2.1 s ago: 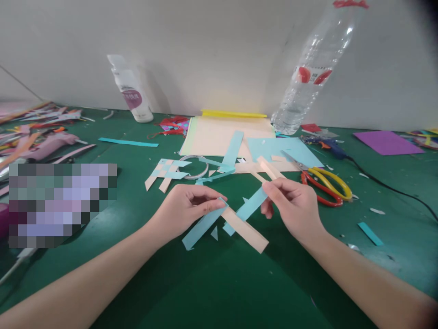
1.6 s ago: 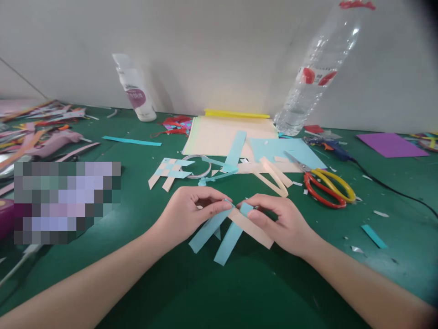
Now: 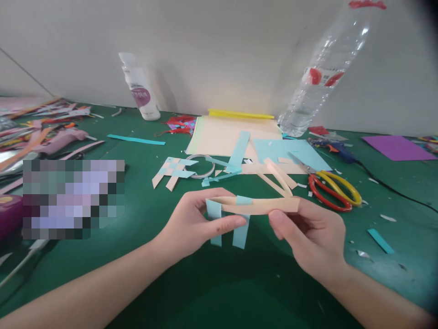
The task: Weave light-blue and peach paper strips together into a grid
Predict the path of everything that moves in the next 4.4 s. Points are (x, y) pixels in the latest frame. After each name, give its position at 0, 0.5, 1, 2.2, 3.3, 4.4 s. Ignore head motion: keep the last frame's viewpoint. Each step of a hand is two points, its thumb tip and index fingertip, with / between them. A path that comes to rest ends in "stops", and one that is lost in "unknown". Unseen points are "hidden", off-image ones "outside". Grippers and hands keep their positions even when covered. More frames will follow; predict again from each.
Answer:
folded peach paper strip: (257, 207) (257, 199) (256, 195) (254, 199) (258, 182) (270, 206)
folded light-blue paper strip: (215, 221) (217, 201) (221, 218) (218, 231) (222, 216) (239, 236)
folded light-blue paper strip: (241, 224) (236, 211) (241, 212) (233, 222) (233, 218) (248, 234)
left hand: (244, 221)/(242, 210) (239, 204)/(237, 201) (241, 211)/(243, 188) (240, 215)/(249, 199) (230, 189)/(223, 195) (240, 202)/(236, 206)
right hand: (271, 212)/(269, 224) (270, 208)/(264, 213) (270, 200)/(265, 212) (268, 201)/(258, 206) (288, 188)/(268, 192) (247, 209)/(242, 211)

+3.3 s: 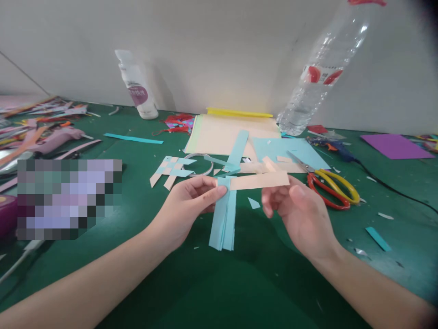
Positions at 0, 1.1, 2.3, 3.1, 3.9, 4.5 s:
folded peach paper strip: (256, 181) (268, 205) (263, 201) (266, 204) (259, 197) (266, 200)
folded light-blue paper strip: (220, 216) (237, 236) (235, 234) (236, 235) (228, 228) (226, 231)
folded light-blue paper strip: (230, 218) (245, 234) (248, 234) (250, 238) (242, 226) (242, 218)
left hand: (227, 188)/(221, 194) (237, 201)/(234, 205) (235, 201)/(233, 201) (234, 200)/(233, 191) (234, 204)/(235, 209) (236, 210)/(245, 187)
right hand: (286, 187)/(265, 191) (245, 208)/(240, 210) (245, 211)/(240, 202) (245, 212)/(238, 204) (258, 199)/(252, 203) (265, 201)/(258, 206)

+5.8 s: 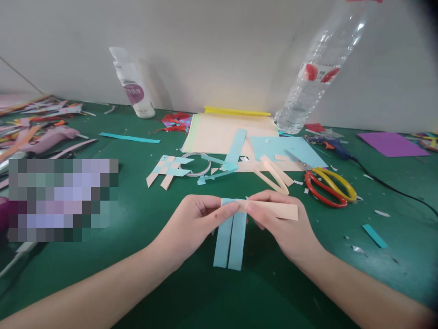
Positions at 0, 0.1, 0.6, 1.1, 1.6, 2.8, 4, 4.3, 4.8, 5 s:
folded light-blue paper strip: (224, 234) (225, 233) (227, 236) (228, 235) (228, 252) (227, 239) (226, 218) (221, 239) (219, 245) (218, 246)
folded light-blue paper strip: (237, 238) (239, 237) (241, 236) (241, 235) (242, 243) (240, 238) (238, 222) (237, 220) (230, 228) (228, 228)
left hand: (239, 205)/(235, 227) (240, 205)/(237, 226) (235, 201)/(238, 211) (240, 206)/(244, 212) (237, 204)/(242, 207) (236, 205)/(236, 211) (234, 212)/(236, 205) (236, 222)/(243, 203) (235, 229)/(249, 216) (235, 228)/(249, 218)
right hand: (247, 205)/(245, 208) (247, 205)/(246, 211) (249, 203)/(249, 210) (247, 207)/(249, 213) (245, 208)/(248, 221) (249, 208)/(249, 217) (259, 209)/(253, 214) (255, 213)/(248, 218) (252, 219)/(246, 221) (252, 220)/(247, 221)

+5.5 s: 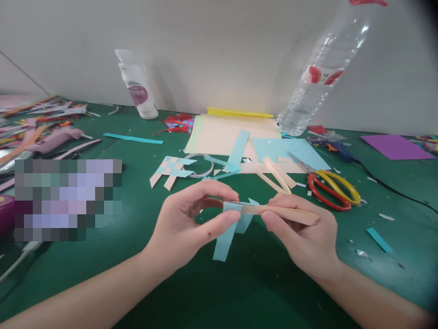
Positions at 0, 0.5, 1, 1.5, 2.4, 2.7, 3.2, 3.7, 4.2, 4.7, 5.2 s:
folded peach paper strip: (272, 212) (273, 213) (273, 213) (271, 217) (264, 218) (266, 211) (264, 205) (257, 194) (256, 202) (254, 212) (256, 208)
folded light-blue paper strip: (227, 233) (227, 228) (227, 235) (220, 236) (222, 244) (223, 232) (223, 222) (219, 216) (220, 231) (219, 247) (219, 239)
folded light-blue paper strip: (244, 221) (242, 225) (243, 225) (246, 223) (238, 245) (238, 234) (236, 226) (233, 218) (236, 227) (235, 238) (234, 231)
left hand: (235, 215)/(239, 203) (234, 207)/(233, 209) (233, 207)/(234, 201) (241, 218)/(244, 206) (251, 229)/(250, 228) (252, 227)/(256, 228) (244, 209)/(253, 216) (240, 200)/(245, 211) (244, 214)/(247, 195) (247, 219)/(252, 211) (246, 219)/(252, 204)
right hand: (262, 213)/(260, 219) (261, 215)/(260, 223) (263, 214)/(260, 224) (259, 220)/(255, 225) (256, 221)/(252, 229) (257, 213)/(252, 221) (257, 210)/(254, 217) (260, 202)/(257, 203) (264, 202)/(261, 214) (260, 208)/(265, 230) (261, 206)/(264, 227)

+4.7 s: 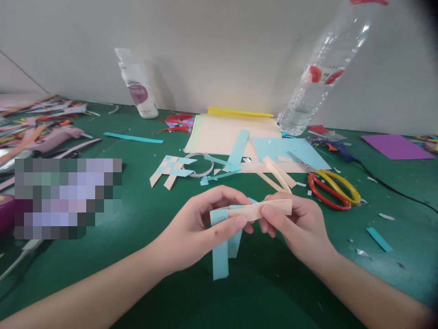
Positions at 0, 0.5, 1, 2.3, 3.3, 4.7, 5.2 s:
folded peach paper strip: (255, 211) (256, 208) (253, 210) (272, 202) (268, 207) (262, 194) (264, 196)
folded light-blue paper strip: (220, 246) (220, 238) (218, 231) (232, 208) (228, 223) (237, 244) (238, 243)
folded light-blue paper strip: (235, 238) (234, 230) (232, 228) (251, 199) (244, 227) (257, 239) (252, 241)
left hand: (247, 218)/(252, 210) (246, 218)/(252, 203) (245, 215)/(250, 209) (246, 216)/(257, 214) (239, 205)/(243, 205) (236, 196)/(243, 204) (240, 198)/(246, 206)
right hand: (261, 207)/(265, 229) (262, 206)/(264, 226) (260, 208)/(261, 228) (280, 206)/(272, 200) (269, 212)/(266, 220) (252, 206)/(245, 189) (251, 209)/(245, 194)

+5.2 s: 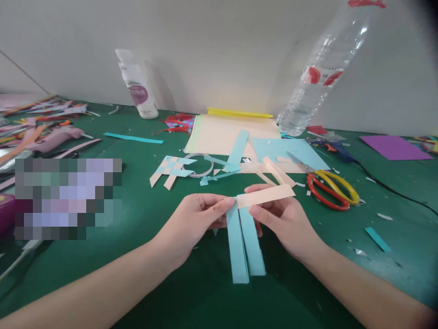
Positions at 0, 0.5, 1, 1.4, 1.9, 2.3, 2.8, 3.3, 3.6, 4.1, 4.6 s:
folded peach paper strip: (263, 196) (264, 200) (266, 204) (266, 206) (269, 210) (269, 216) (268, 209) (268, 204) (267, 204) (262, 195) (272, 194)
folded light-blue paper strip: (237, 242) (236, 244) (234, 244) (233, 240) (233, 243) (229, 246) (229, 235) (233, 235) (232, 234) (232, 231) (249, 215)
folded light-blue paper strip: (251, 240) (251, 241) (247, 242) (246, 240) (247, 239) (245, 244) (244, 235) (248, 236) (245, 230) (249, 229) (266, 218)
left hand: (239, 198)/(245, 206) (240, 204)/(247, 207) (238, 201)/(247, 210) (238, 205)/(243, 214) (241, 205)/(248, 211) (242, 206)/(249, 212) (239, 202)/(243, 204) (240, 206)/(244, 212) (239, 202)/(242, 209) (235, 198)/(239, 198) (246, 213)/(245, 214)
right hand: (250, 209)/(244, 194) (246, 214)/(243, 199) (248, 209)/(247, 206) (247, 208)/(251, 217) (247, 217)/(242, 206) (245, 220)/(242, 209) (246, 215)/(247, 214) (250, 213)/(245, 210) (245, 217)/(241, 208) (245, 216)/(242, 217) (269, 204)/(264, 208)

